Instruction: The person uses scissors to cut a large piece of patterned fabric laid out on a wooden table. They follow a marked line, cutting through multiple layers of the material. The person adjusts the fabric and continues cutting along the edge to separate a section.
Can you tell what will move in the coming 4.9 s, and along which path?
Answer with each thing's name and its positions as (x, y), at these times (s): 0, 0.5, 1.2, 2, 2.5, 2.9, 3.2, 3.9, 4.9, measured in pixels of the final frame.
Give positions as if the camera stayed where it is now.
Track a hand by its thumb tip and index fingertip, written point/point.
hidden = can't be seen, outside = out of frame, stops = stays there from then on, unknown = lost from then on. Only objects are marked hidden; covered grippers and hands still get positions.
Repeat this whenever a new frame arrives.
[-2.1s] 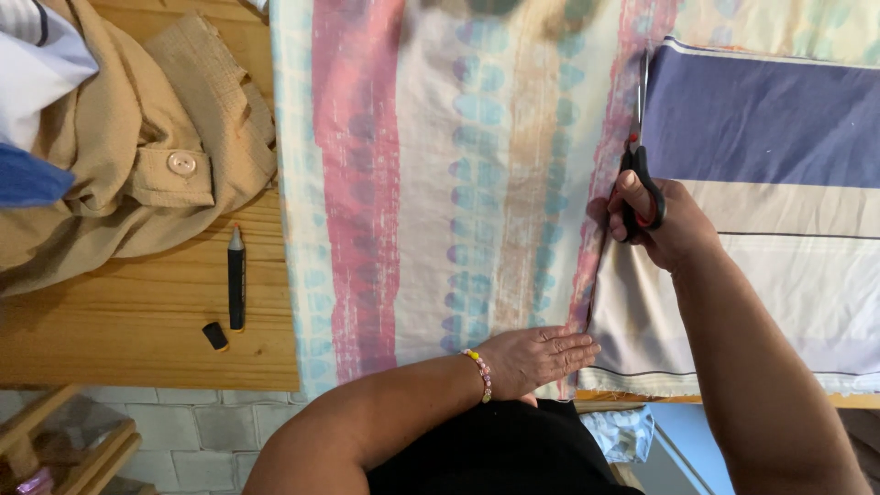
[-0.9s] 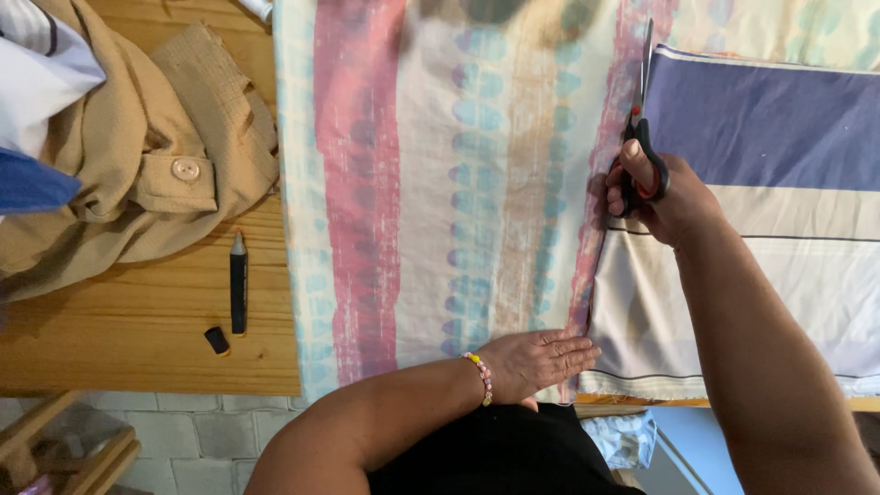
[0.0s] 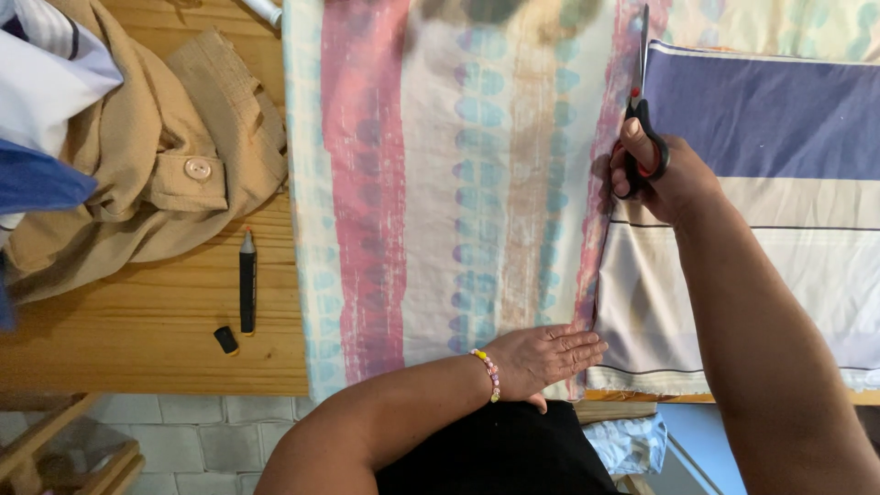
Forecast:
black and red handled scissors: (637, 99) (684, 272) outside outside outside outside outside outside outside
left hand: (538, 414)/(598, 357) (540, 414)/(614, 357) (739, 345)/(722, 262) outside outside outside outside outside outside
right hand: (625, 120)/(621, 168) (696, 325)/(660, 326) outside outside outside outside outside outside outside

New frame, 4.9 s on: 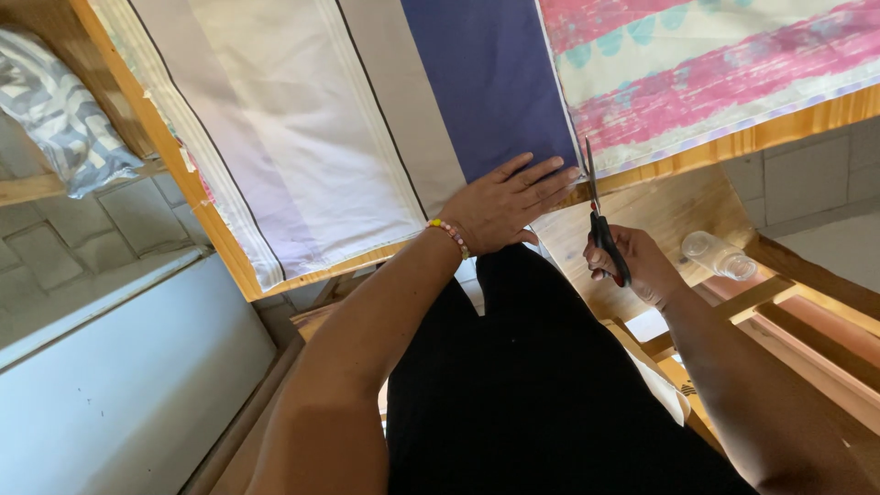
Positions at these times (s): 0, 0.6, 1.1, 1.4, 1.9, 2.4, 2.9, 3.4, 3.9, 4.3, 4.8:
black and red handled scissors: (597, 212) (598, 210) (594, 205) (593, 197) (592, 196) (592, 188) (592, 180) (596, 194) (602, 214) (602, 206) (600, 191)
navy, beige and white striped fabric: (316, 89) (316, 89) (316, 89) (316, 89) (316, 89) (316, 89) (316, 89) (316, 89) (283, 28) (282, 33) (299, 67)
left hand: (544, 249)/(575, 186) (543, 249)/(573, 185) (537, 242)/(572, 184) (540, 240)/(572, 184) (536, 239)/(573, 183) (533, 241)/(571, 185) (538, 242)/(570, 185) (559, 157)/(553, 146) (573, 124)/(566, 128) (557, 131)/(545, 135) (470, 160)/(461, 169)
right hand: (582, 254)/(586, 252) (584, 252)/(592, 253) (578, 245)/(586, 249) (579, 238)/(584, 242) (577, 234)/(587, 244) (578, 226)/(589, 238) (577, 218)/(591, 230) (585, 231)/(589, 243) (593, 252)/(592, 264) (592, 244)/(595, 255) (589, 230)/(596, 242)

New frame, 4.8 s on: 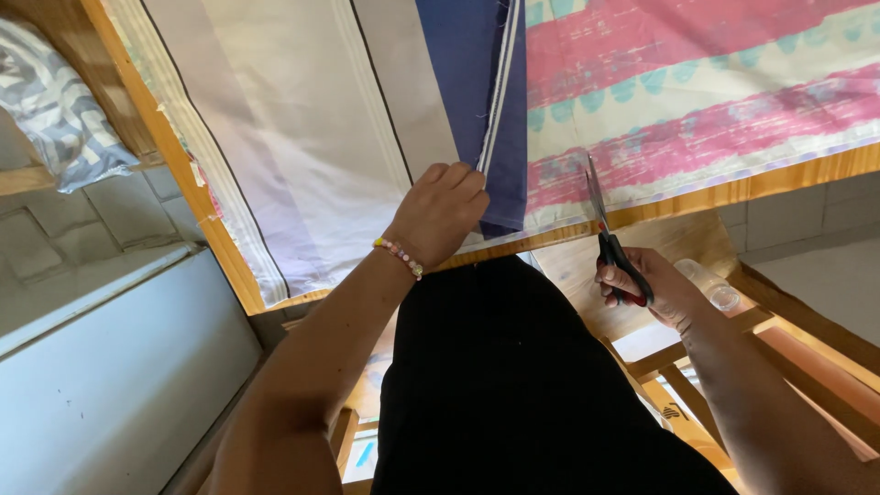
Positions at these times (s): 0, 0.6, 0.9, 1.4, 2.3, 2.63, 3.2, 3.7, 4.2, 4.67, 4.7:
black and red handled scissors: (605, 231) (597, 212) (601, 211) (600, 203) (596, 189) (597, 182) (592, 173) (588, 163) (588, 152) (586, 144) (587, 141)
navy, beige and white striped fabric: (325, 102) (341, 93) stops
left hand: (484, 197)/(475, 204) (541, 278)/(572, 218) (540, 277)/(572, 219) (537, 275)/(570, 219) (535, 276)/(570, 221) (534, 275)/(568, 221) (533, 274)/(566, 220) stops
right hand: (593, 268)/(598, 278) (585, 250)/(596, 258) (590, 249)/(600, 258) (588, 241)/(598, 251) (579, 226)/(589, 240) (581, 220)/(592, 236) (580, 210)/(591, 227) (572, 198)/(584, 219) (572, 188)/(584, 209) (572, 180)/(585, 202) (572, 181)/(586, 203)

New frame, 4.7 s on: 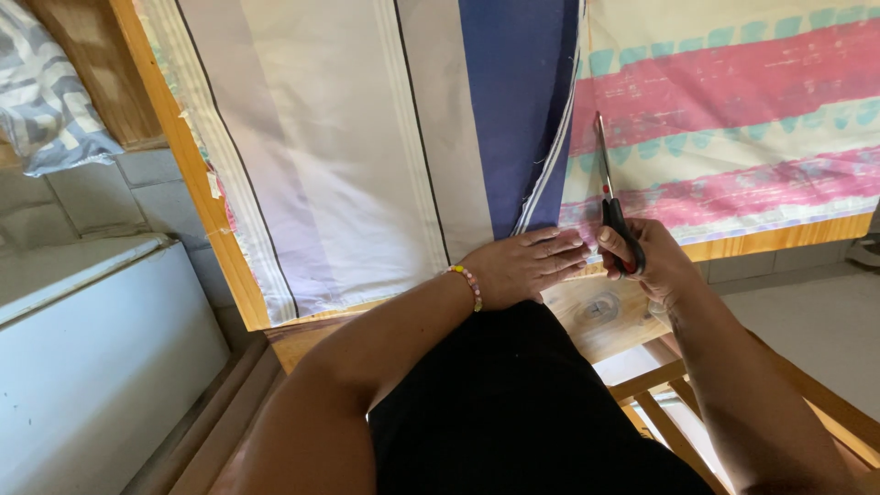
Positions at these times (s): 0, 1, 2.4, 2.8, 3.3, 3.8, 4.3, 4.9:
black and red handled scissors: (609, 193) (606, 169) (603, 129) (601, 116) (601, 99) (597, 79) (595, 62) (598, 49)
right hand: (594, 228)/(602, 248) (592, 204)/(599, 229) (585, 163)/(592, 192) (587, 149)/(594, 180) (584, 134)/(590, 168) (578, 113)/(587, 152) (578, 98)/(586, 136) (587, 90)/(588, 120)

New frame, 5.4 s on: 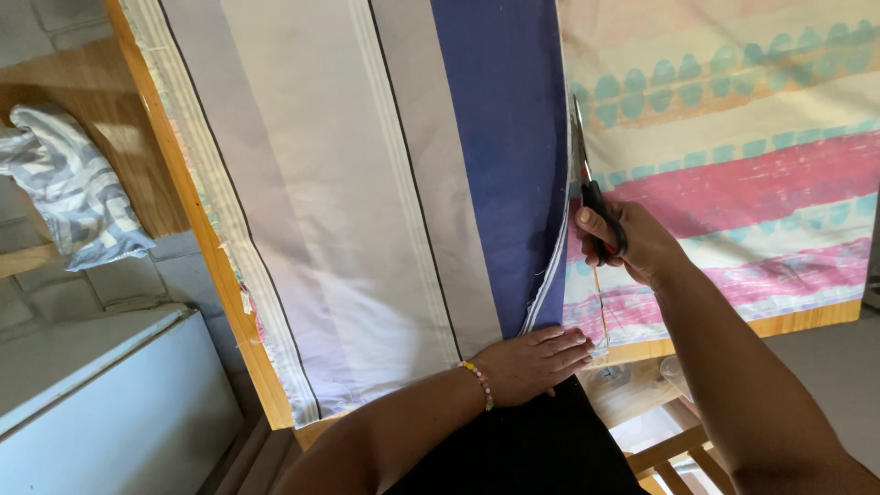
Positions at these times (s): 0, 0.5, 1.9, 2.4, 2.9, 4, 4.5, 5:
black and red handled scissors: (587, 177) (607, 305) (798, 420) outside hidden (612, 213) (595, 173) (590, 170)
clear plastic bottle: (674, 371) hidden (741, 391) (831, 189) (812, 175) stops
left hand: (555, 394)/(589, 358) (561, 396)/(591, 361) (574, 397)/(609, 368) (560, 399)/(603, 364) (590, 318)/(617, 289) (574, 213)/(584, 179) (573, 261)/(596, 223) (557, 351)/(611, 276)
right hand: (578, 213)/(585, 233) (597, 356)/(599, 365) (776, 417)/(791, 424) (853, 203)/outside (820, 297)/(800, 286) (616, 251)/(611, 272) (586, 210)/(591, 231) (578, 207)/(591, 229)

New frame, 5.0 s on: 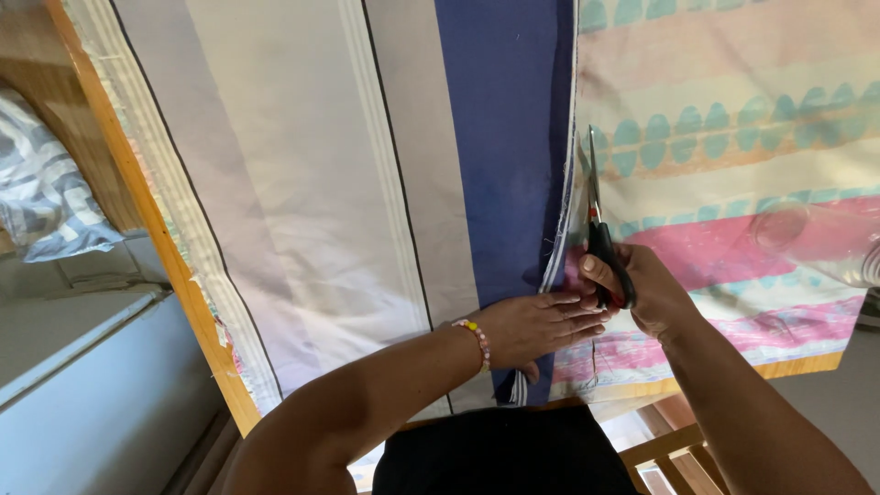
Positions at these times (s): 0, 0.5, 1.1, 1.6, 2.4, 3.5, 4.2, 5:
black and red handled scissors: (595, 217) (596, 214) (596, 200) (596, 188) (593, 160) (593, 124) (594, 91) (597, 53)
left hand: (543, 398)/(605, 328) (546, 396)/(604, 328) (549, 393)/(603, 327) (545, 394)/(601, 327) (548, 394)/(603, 327) (537, 385)/(596, 331) stops
right hand: (579, 258)/(590, 280) (578, 255)/(590, 278) (582, 237)/(591, 264) (578, 224)/(589, 252) (576, 193)/(582, 227) (582, 165)/(586, 199) (580, 130)/(588, 170) (577, 92)/(589, 139)

